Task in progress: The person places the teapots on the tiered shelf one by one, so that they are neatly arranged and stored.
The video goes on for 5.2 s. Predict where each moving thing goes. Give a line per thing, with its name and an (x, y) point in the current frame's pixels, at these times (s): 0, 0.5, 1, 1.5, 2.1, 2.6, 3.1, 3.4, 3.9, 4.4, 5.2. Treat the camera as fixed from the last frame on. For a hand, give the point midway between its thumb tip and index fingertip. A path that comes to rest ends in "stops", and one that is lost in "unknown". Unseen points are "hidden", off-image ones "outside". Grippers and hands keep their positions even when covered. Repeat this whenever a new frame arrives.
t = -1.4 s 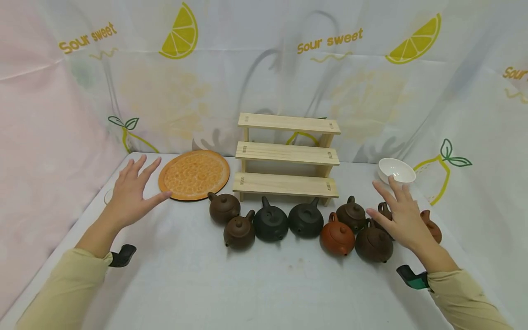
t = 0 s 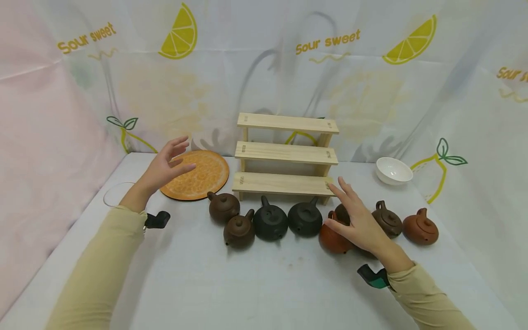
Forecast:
black clay teapot: (271, 223) (271, 223) (271, 223) (271, 223) (271, 223) (270, 222) (270, 223) (269, 222) (270, 224) (276, 205) (279, 170)
left hand: (187, 151) (204, 148) (219, 147) (233, 149) (234, 151) (234, 150) (235, 155) (236, 170) (235, 170) (234, 171) (233, 180)
right hand: (322, 202) (307, 209) (292, 213) (276, 218) (264, 222) (263, 229) (260, 229) (262, 228) (264, 227) (271, 210) (273, 174)

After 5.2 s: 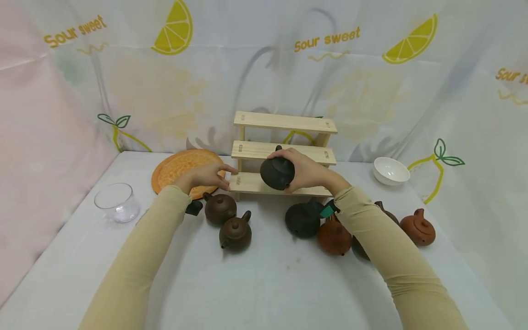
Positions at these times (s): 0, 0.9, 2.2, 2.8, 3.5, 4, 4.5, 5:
black clay teapot: (277, 171) (272, 147) (260, 115) stops
left hand: (229, 181) (230, 182) (230, 182) (229, 182) (229, 182) (229, 182) (228, 178) (230, 170)
right hand: (271, 175) (265, 148) (256, 116) (258, 114) (282, 157) (292, 199) (295, 219) (292, 227)

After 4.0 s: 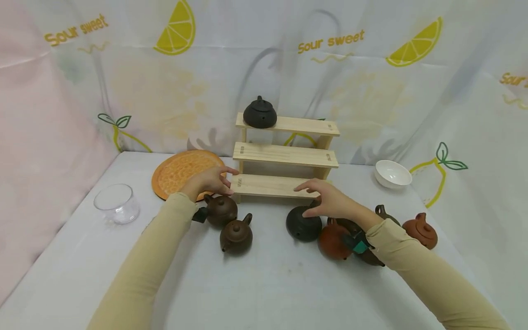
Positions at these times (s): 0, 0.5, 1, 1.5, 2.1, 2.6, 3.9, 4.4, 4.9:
black clay teapot: (304, 224) (303, 223) (300, 226) (292, 229) (290, 231) (301, 197) (298, 124) (296, 122) (294, 119)
left hand: (230, 183) (230, 180) (231, 171) stops
right hand: (294, 202) (297, 222) (294, 230) (288, 231) (287, 234) (297, 202) (293, 125) (291, 121) (289, 121)

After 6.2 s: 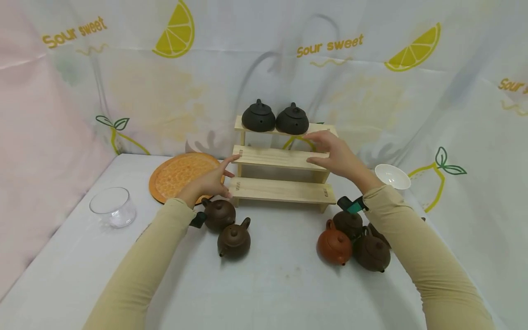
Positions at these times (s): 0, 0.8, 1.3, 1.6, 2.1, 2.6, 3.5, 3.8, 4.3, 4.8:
red clay teapot: (334, 246) (334, 246) (336, 246) (333, 249) (326, 251) (324, 250) (319, 220) (322, 197) (323, 169) (322, 151)
right hand: (301, 149) (328, 221) (333, 252) (330, 257) (320, 256) (317, 252) (316, 224) (321, 201) (321, 169) (320, 151)

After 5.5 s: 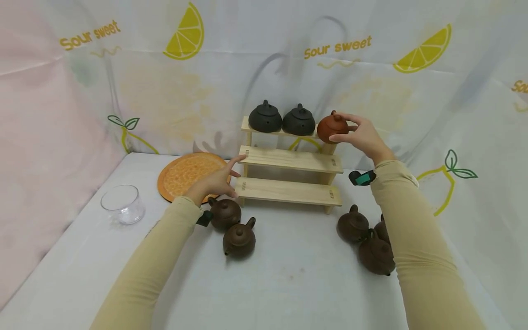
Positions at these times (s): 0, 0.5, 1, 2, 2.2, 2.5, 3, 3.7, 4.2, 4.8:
brown clay teapot: (239, 240) (239, 240) (239, 240) (239, 240) (239, 240) (239, 240) (239, 240) (240, 240) (238, 246) (247, 252)
right hand: (329, 125) (332, 121) (331, 120) (315, 160) (308, 171) (296, 189) (268, 222) (235, 242) (233, 247) (239, 256)

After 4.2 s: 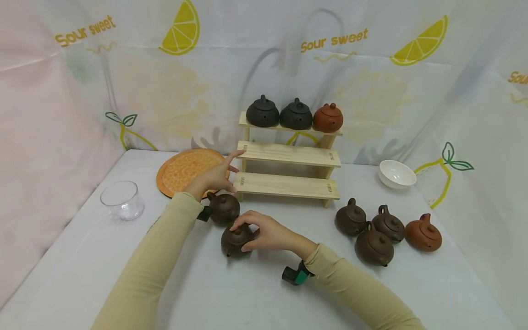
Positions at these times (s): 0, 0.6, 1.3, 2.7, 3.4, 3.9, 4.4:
brown clay teapot: (237, 240) (246, 246) (244, 250) (263, 196) (266, 164) (263, 152) (264, 147)
right hand: (231, 241) (237, 250) (232, 259) (253, 201) (256, 164) (253, 148) (256, 143)

